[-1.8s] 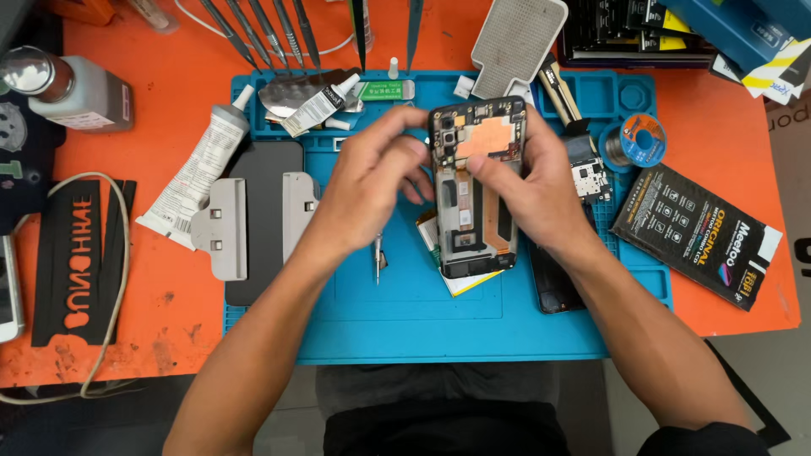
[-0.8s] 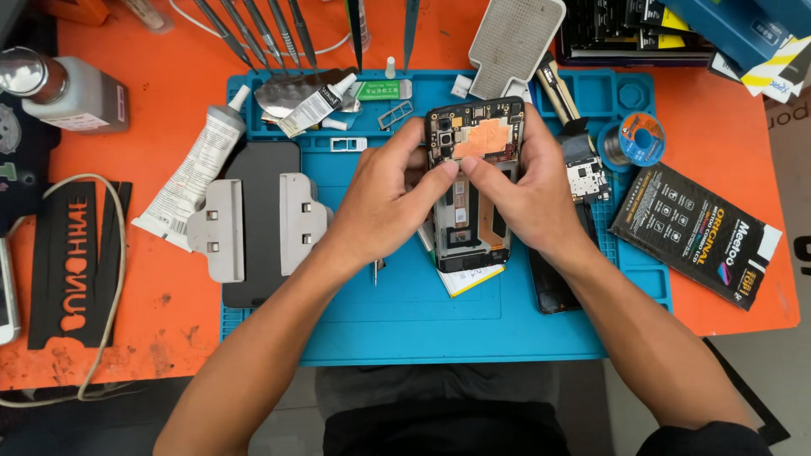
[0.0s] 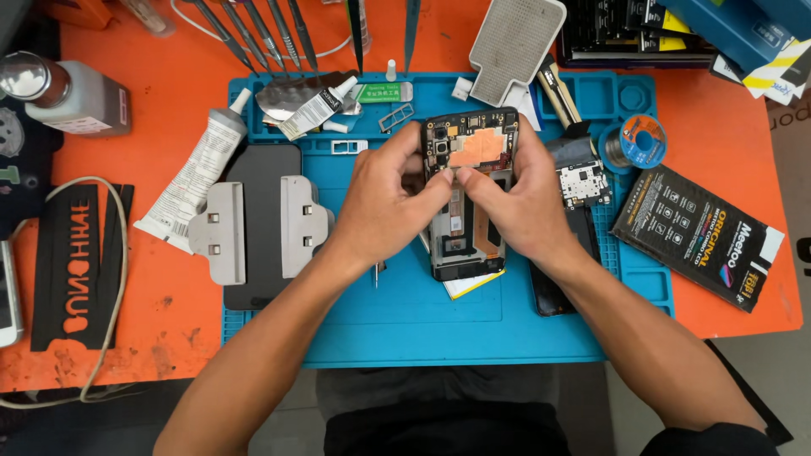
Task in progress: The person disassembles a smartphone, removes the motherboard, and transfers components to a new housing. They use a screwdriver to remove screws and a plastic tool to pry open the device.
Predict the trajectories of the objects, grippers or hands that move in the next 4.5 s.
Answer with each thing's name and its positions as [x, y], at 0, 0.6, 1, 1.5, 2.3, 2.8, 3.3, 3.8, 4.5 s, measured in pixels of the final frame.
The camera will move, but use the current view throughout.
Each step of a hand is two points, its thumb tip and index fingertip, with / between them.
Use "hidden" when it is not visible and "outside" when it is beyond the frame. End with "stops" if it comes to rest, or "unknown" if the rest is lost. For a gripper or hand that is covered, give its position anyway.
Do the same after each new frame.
open smartphone body: [470, 193] [475, 177] [529, 110] [522, 124] [480, 144] [468, 149] [459, 148] [470, 140] [487, 123]
white phone battery: [464, 274] [464, 274] [464, 274] [475, 253] [423, 130] [425, 163] [422, 152] [442, 157] [475, 156]
left hand: [448, 169]/[459, 150] [449, 179]/[442, 125] [452, 222]/[428, 205] [434, 248]/[422, 259] [396, 133]/[375, 62] [434, 164]/[462, 152] [421, 157]/[425, 140] [470, 175]/[443, 112] [429, 147]/[444, 113]
right hand: [462, 172]/[472, 134] [468, 159]/[483, 107] [552, 117]/[579, 31] [538, 118]/[566, 38] [497, 150]/[521, 64] [474, 155]/[518, 69] [456, 174]/[523, 71] [472, 168]/[534, 65] [506, 145]/[559, 44]

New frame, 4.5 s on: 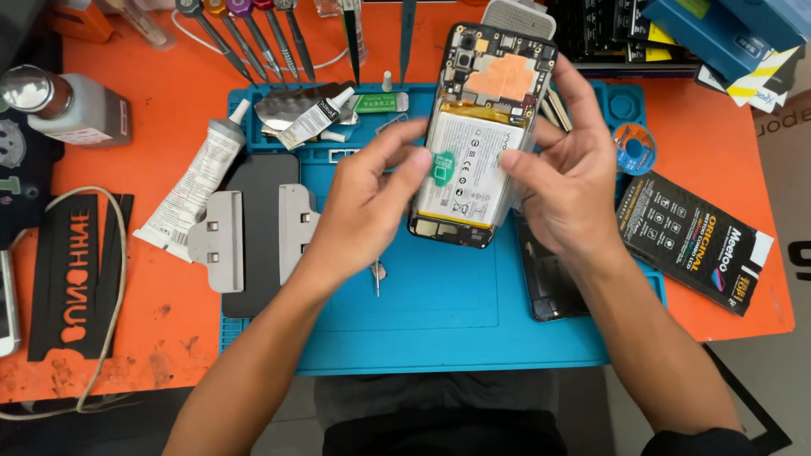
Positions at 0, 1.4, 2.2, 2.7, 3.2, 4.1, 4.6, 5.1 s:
open smartphone body: [482, 134] [457, 176] [452, 181] [454, 182] [455, 182] [455, 182] [455, 188] [463, 195]
white phone battery: [469, 167] [457, 208] [451, 212] [453, 214] [452, 214] [455, 206] [456, 210] [470, 223]
left hand: [426, 157]/[440, 125] [420, 160]/[402, 185] [416, 163]/[390, 188] [445, 179]/[432, 152] [447, 185]/[427, 169] [443, 179]/[430, 167] [453, 174]/[431, 162] [453, 180]/[441, 157]
right hand: [500, 155]/[550, 58] [474, 183]/[486, 119] [471, 186]/[480, 122] [477, 177]/[488, 127] [476, 174]/[464, 140] [474, 167]/[460, 137] [469, 164]/[457, 141] [477, 166]/[473, 143]

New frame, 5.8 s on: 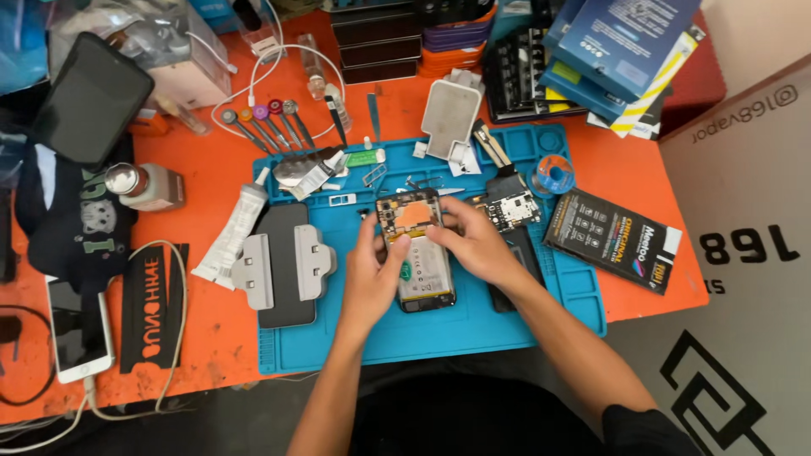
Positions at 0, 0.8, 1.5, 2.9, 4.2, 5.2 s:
open smartphone body: [417, 248] [418, 254] [426, 269] stops
white phone battery: [422, 265] [419, 266] [428, 281] stops
black motherboard cover plate: [511, 205] [511, 205] [501, 209] [518, 219] [422, 235] [413, 231]
left hand: [409, 232]/[389, 209] [410, 238]/[389, 210] [421, 257]/[391, 228] [414, 260]/[393, 243] [401, 249]/[409, 224] [394, 240]/[405, 221]
right hand: [423, 231]/[415, 214] [423, 233]/[421, 225] [511, 215]/[508, 197] [523, 225]/[529, 216] [457, 252]/[444, 248] [486, 239]/[481, 230]

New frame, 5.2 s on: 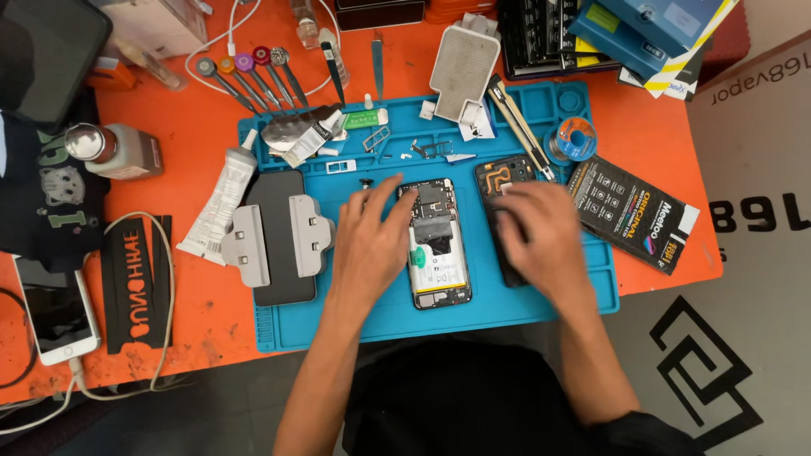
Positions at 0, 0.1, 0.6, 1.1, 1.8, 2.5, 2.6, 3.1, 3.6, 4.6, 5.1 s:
black phone back housing: [513, 219] [513, 219] [503, 226] [500, 223] [504, 218] [504, 220] [504, 220] [505, 223] [512, 228] [499, 239] [497, 240]
left hand: [400, 213]/[413, 192] [400, 213]/[412, 194] [426, 223]/[436, 210] [458, 201]/[469, 190] [473, 227]/[480, 220] [479, 229]/[478, 222] [480, 226]/[483, 220] [510, 212]/[506, 208] [512, 198]/[516, 194] [507, 212]/[511, 200] [489, 190]/[496, 168]
right hand: [501, 212]/[496, 203] [527, 215]/[541, 196] [524, 238]/[532, 186] [523, 235]/[518, 194] [517, 231]/[538, 181] [516, 231]/[535, 184] [517, 231]/[535, 184] [528, 218]/[542, 181] [536, 207]/[533, 183] [514, 218]/[513, 202] [517, 218]/[520, 202]

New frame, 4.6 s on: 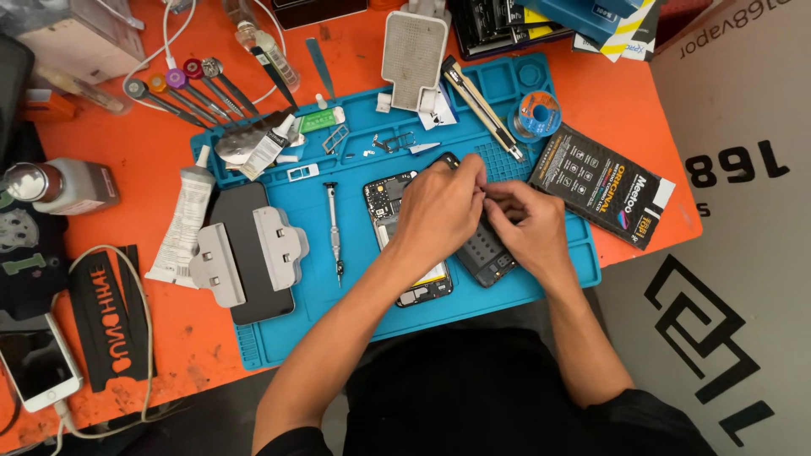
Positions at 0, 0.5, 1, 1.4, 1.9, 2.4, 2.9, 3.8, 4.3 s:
black phone back housing: [473, 225] [471, 226] [472, 229] [473, 230] [470, 229] [468, 228] [468, 235] [468, 217] [452, 216]
left hand: [476, 197]/[478, 185] [455, 177]/[459, 154] [455, 173]/[460, 161] [455, 172]/[461, 161] [452, 171]/[458, 160] [449, 171]/[454, 159] [451, 172]/[460, 159] [425, 196]/[437, 194] [411, 196]/[412, 203]
right hand: [486, 202]/[483, 186] [488, 202]/[489, 185] [489, 205]/[487, 190] [492, 206]/[487, 186] [490, 198]/[487, 187] [489, 195]/[494, 204] [479, 210]/[466, 182] [486, 203]/[476, 166] [474, 206]/[457, 167]

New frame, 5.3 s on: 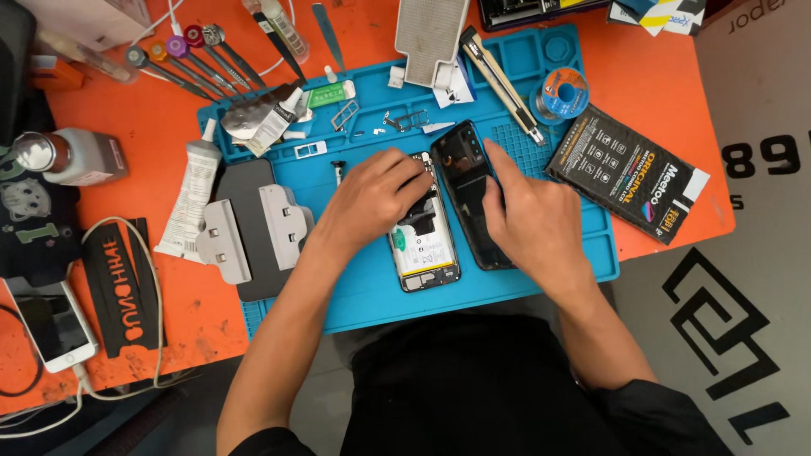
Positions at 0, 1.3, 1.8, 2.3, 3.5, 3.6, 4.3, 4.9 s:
left hand: [430, 178]/[427, 182] [416, 188]/[424, 186] [421, 190]/[425, 189] [428, 187]/[429, 187] [376, 176]/[400, 166] [353, 165]/[371, 151] [324, 173]/[331, 161] [322, 152]/[331, 139]
right hand: [499, 179]/[489, 145] [481, 185]/[470, 149] [481, 185]/[470, 149] [480, 186]/[470, 151] [492, 185]/[483, 148] [496, 183]/[488, 145] [502, 176]/[502, 161] [501, 177]/[502, 167]

